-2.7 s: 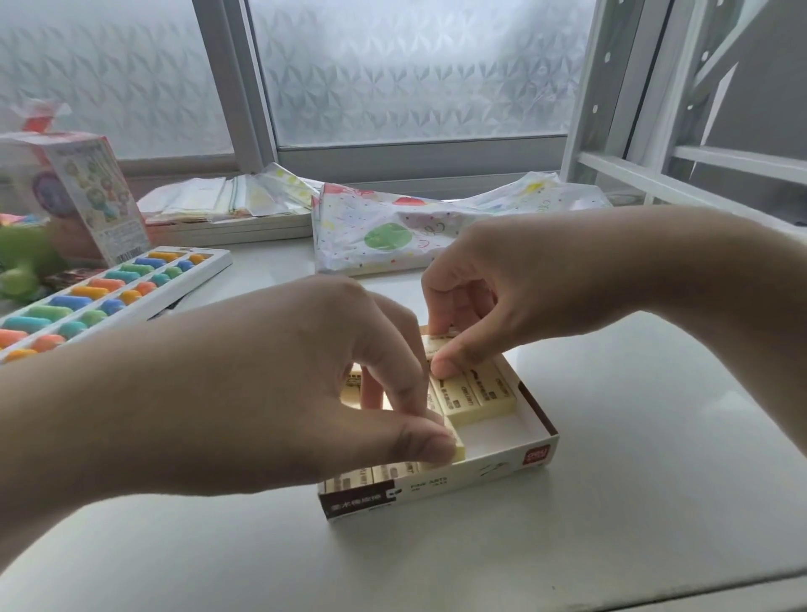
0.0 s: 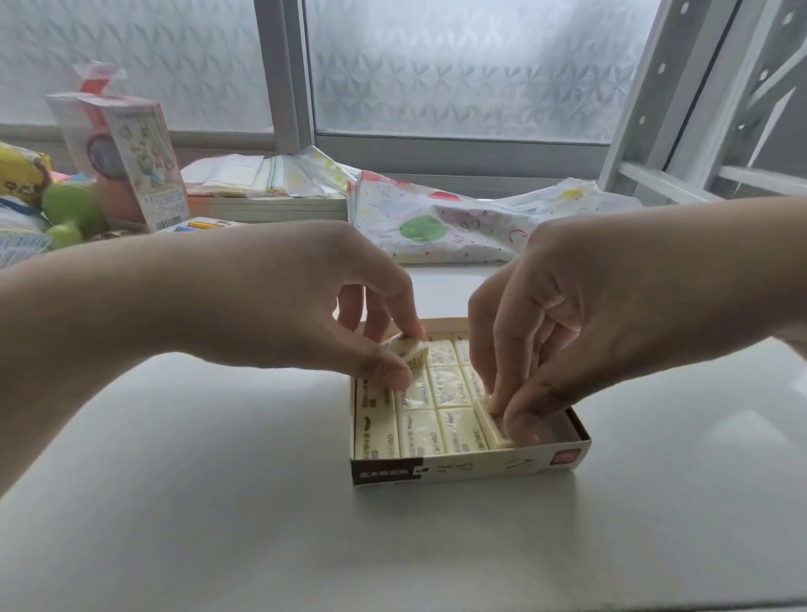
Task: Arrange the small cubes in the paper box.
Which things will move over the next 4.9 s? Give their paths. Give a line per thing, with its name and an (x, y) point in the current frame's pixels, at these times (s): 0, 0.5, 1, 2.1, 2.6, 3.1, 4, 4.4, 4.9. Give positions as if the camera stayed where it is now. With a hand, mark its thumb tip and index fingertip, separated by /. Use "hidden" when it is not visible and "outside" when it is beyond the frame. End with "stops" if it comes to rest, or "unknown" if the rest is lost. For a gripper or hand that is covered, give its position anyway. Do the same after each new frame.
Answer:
small cream eraser block: hidden hidden (605, 413) (575, 396) (570, 419) (560, 433) (565, 426) (565, 426) (543, 424)
right hand: (525, 442)/(484, 422) (545, 398)/(466, 358) (466, 299)/(486, 319) (460, 307)/(486, 329) (465, 310)/(493, 330) (468, 318)/(485, 329) (467, 314)/(493, 327) (517, 315)/(477, 280) (547, 489)/(497, 299)

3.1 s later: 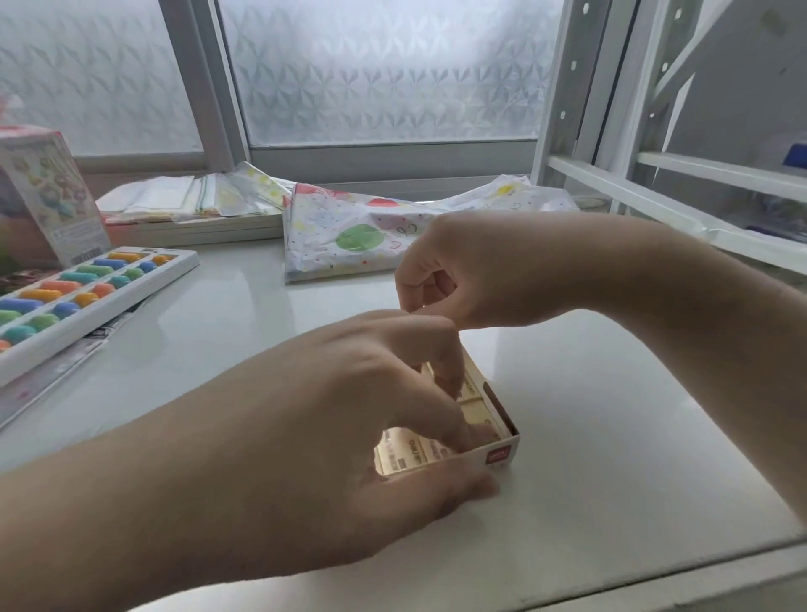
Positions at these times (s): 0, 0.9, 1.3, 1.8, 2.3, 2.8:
shallow paper box: (406, 432) (406, 432) (406, 432) (380, 418) (313, 354) (316, 356)
small cream eraser block: (479, 433) (483, 425) (483, 425) (468, 424) (384, 365) (386, 363)
small cream eraser block: (438, 448) (438, 448) (438, 448) (429, 432) (353, 370) (354, 368)
left hand: (516, 488)/(508, 443) (452, 477)/(472, 364) (253, 535)/(264, 309) (315, 533)/(303, 303) (249, 418)/(261, 275) (259, 424)/(270, 287)
right hand: (396, 325)/(415, 335) (394, 321)/(422, 332) (421, 322)/(399, 287) (477, 489)/(415, 305) (387, 407)/(359, 268) (372, 411)/(361, 277)

